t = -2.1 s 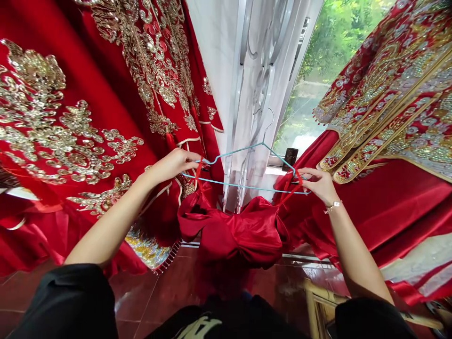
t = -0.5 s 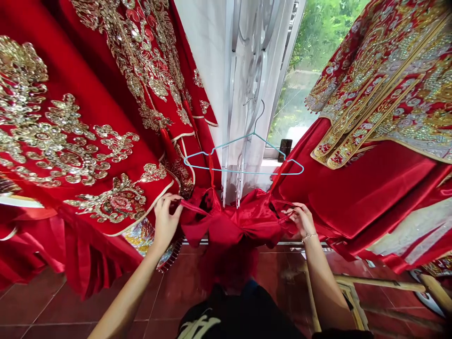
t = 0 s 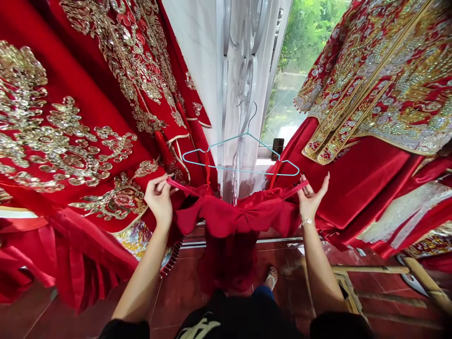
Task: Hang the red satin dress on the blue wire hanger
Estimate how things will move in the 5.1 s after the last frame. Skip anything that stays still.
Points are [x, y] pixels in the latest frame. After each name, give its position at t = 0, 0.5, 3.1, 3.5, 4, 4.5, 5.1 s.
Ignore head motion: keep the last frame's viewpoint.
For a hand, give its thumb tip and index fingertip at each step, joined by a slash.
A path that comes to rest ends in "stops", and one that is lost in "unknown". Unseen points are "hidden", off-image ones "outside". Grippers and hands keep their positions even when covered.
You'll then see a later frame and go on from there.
red satin dress: [232, 226] [230, 215] [230, 201] [236, 202] [236, 200] [236, 200] [235, 209]
left hand: [169, 180]/[164, 179] [183, 156]/[173, 143] [232, 129]/[238, 128] [215, 155]/[214, 143] [222, 246]/[233, 232] unknown
right hand: [296, 186]/[325, 173] [289, 164]/[308, 135] [268, 140]/[262, 146] [287, 146]/[283, 133] [281, 213]/[269, 206] [258, 249]/[253, 249] [264, 157]/[266, 140]

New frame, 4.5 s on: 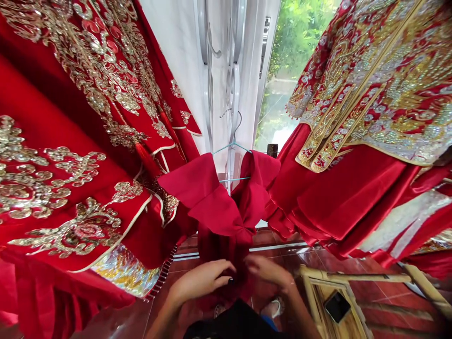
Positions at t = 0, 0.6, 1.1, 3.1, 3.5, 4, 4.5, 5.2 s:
red satin dress: [227, 215] [228, 222] [225, 224] [231, 228] [230, 226] [228, 228] [227, 226] [227, 220]
right hand: [251, 269]/[247, 268] [255, 167]/[258, 149] [263, 171]/[258, 159] [266, 181]/[266, 161] [265, 177]/[270, 156] [272, 173]/[268, 162] [273, 172]/[268, 160] [288, 170]/[288, 169]

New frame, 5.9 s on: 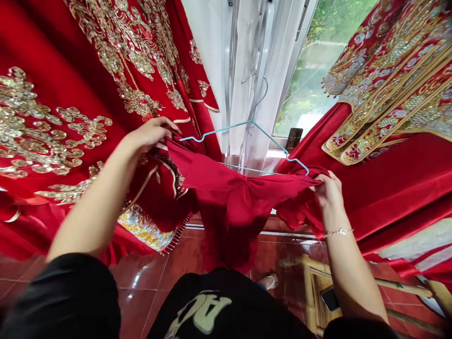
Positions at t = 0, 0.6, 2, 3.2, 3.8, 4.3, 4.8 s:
red satin dress: [234, 205] [243, 241] [240, 248] [237, 243] [230, 252] [242, 228] [235, 232]
left hand: [171, 139]/[181, 132] [205, 223]/[212, 216] [207, 223]/[208, 225] [229, 217]/[226, 223] [241, 230]/[241, 234] [182, 195]/[181, 178] [188, 195]/[190, 179]
right hand: [315, 177]/[325, 176] [281, 226]/[287, 228] [278, 236]/[286, 236] [273, 229]/[278, 222] [252, 221]/[247, 213] [318, 178]/[322, 168] [298, 158]/[294, 161]

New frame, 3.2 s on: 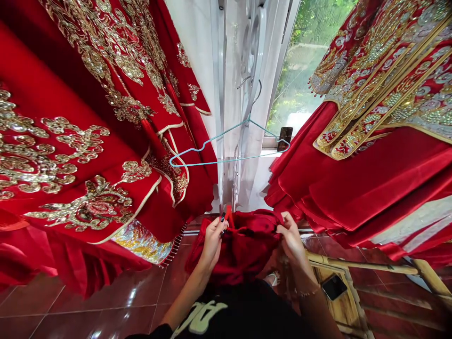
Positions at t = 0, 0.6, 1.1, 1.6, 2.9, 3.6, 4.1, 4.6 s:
red satin dress: [240, 247] [234, 257] [245, 231] [240, 236] [233, 231] [238, 228] [239, 225] [238, 214]
blue wire hanger: [240, 142] [240, 142] [240, 142] [255, 145] [247, 150] [245, 146] stops
left hand: [230, 221]/[227, 227] [244, 233]/[244, 237] [181, 204]/[178, 185] [188, 203]/[188, 185] [185, 146]/[191, 144] [213, 229]/[204, 227] [175, 188]/[176, 187] [176, 155]/[164, 151]
right hand: [275, 229]/[278, 222] [253, 223]/[247, 215] [313, 175]/[316, 165] [295, 157]/[291, 160] [294, 157]/[289, 157] [275, 191]/[280, 196] [301, 177]/[306, 176] unknown

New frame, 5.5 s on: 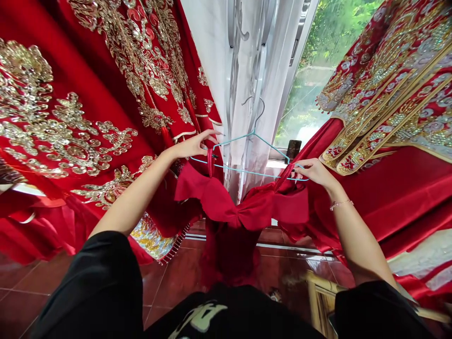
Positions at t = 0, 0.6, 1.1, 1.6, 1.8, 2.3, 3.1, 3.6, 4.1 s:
red satin dress: [234, 217] [236, 217] [235, 208] [237, 211] [240, 211] [246, 210] [234, 212] [238, 207] [236, 206]
left hand: [212, 154]/[218, 135] [192, 194]/[186, 198] [198, 142]/[201, 136] [226, 138]/[228, 134] [230, 162]/[240, 149] [294, 169]/[292, 169] [225, 161]/[233, 155] [278, 159]/[280, 161] [269, 166]/[274, 169]
right hand: [288, 169]/[292, 175] [303, 188]/[286, 177] unknown

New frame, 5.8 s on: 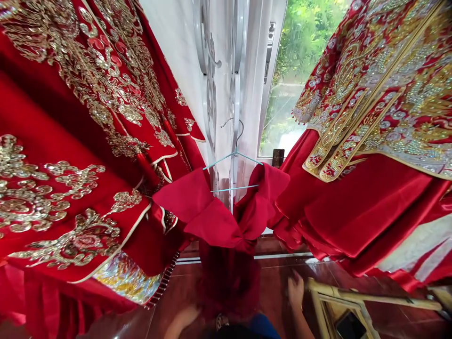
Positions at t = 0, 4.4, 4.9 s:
red satin dress: [227, 226] hidden [238, 275]

